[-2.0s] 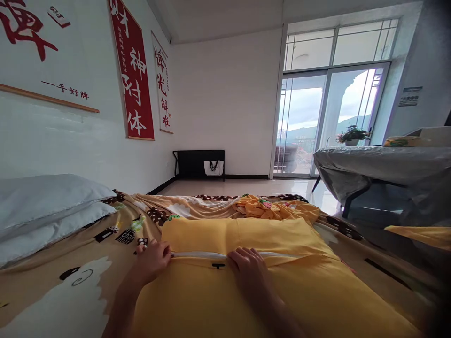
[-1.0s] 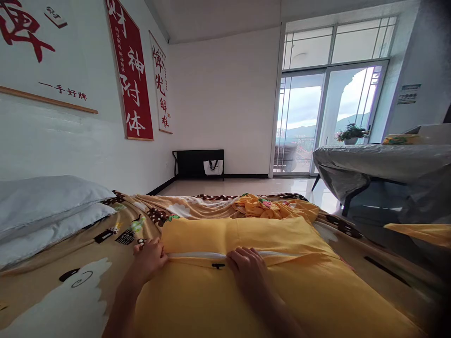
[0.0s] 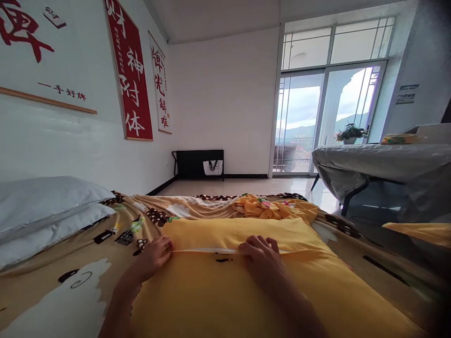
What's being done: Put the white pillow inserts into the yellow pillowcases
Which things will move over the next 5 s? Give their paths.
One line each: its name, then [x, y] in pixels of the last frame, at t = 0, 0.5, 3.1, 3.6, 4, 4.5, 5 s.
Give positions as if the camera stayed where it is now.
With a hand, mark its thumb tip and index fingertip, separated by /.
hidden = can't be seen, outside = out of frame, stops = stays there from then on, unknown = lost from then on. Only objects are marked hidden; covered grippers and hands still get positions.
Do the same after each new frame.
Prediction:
pillow in yellow bunny pillowcase: [235, 275] [234, 274] [232, 305] [233, 315] outside outside outside
right hand: [249, 253]/[240, 254] [251, 245]/[252, 250] outside unknown

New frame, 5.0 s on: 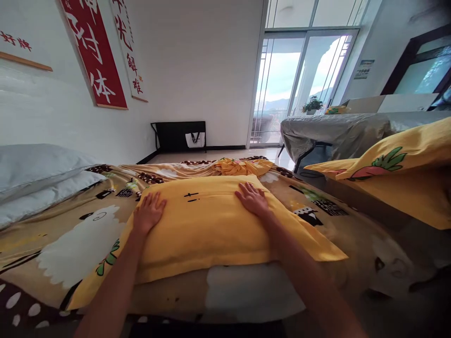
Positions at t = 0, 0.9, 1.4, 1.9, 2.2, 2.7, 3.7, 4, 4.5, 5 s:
left hand: [164, 200]/[158, 193] [143, 213]/[138, 209] unknown
right hand: [236, 191]/[239, 184] [246, 193]/[248, 187] unknown

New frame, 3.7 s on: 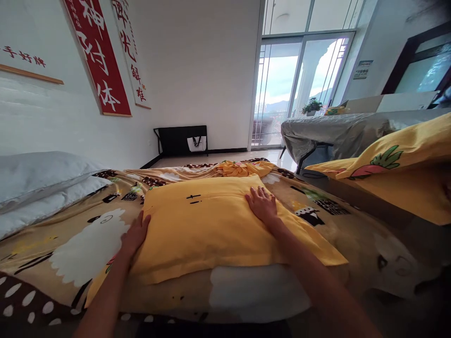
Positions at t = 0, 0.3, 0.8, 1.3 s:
left hand: [147, 215]/[142, 210] [192, 209]/[197, 195] [155, 244]/[148, 228] [129, 263]/[131, 236]
right hand: [248, 195]/[251, 187] [211, 207]/[210, 194] [290, 231]/[290, 219] [295, 230]/[294, 220]

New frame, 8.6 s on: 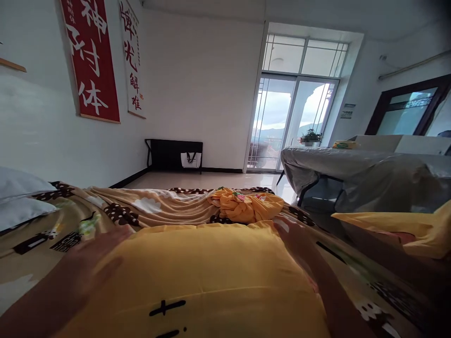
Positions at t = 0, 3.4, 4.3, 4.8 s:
pillow in yellow bunny pillowcase: [201, 286] outside outside outside
left hand: [118, 259]/[129, 233] [127, 333]/[140, 300] outside unknown

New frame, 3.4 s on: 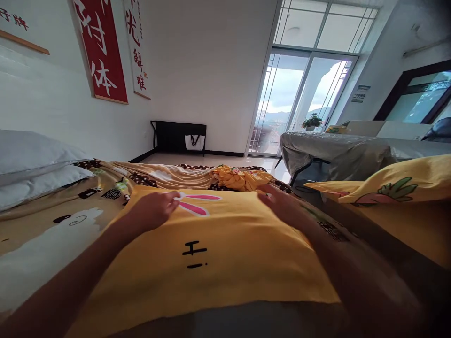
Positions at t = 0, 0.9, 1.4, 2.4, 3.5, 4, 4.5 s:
pillow in yellow bunny pillowcase: [211, 249] [208, 247] [202, 246] [208, 250] [203, 251] [199, 248] [205, 251]
left hand: [177, 201]/[177, 200] [213, 241]/[215, 221] [217, 302]/[235, 286] [211, 208]/[211, 202] [113, 237]/[121, 233] [108, 248]/[110, 251] [141, 221]/[143, 223]

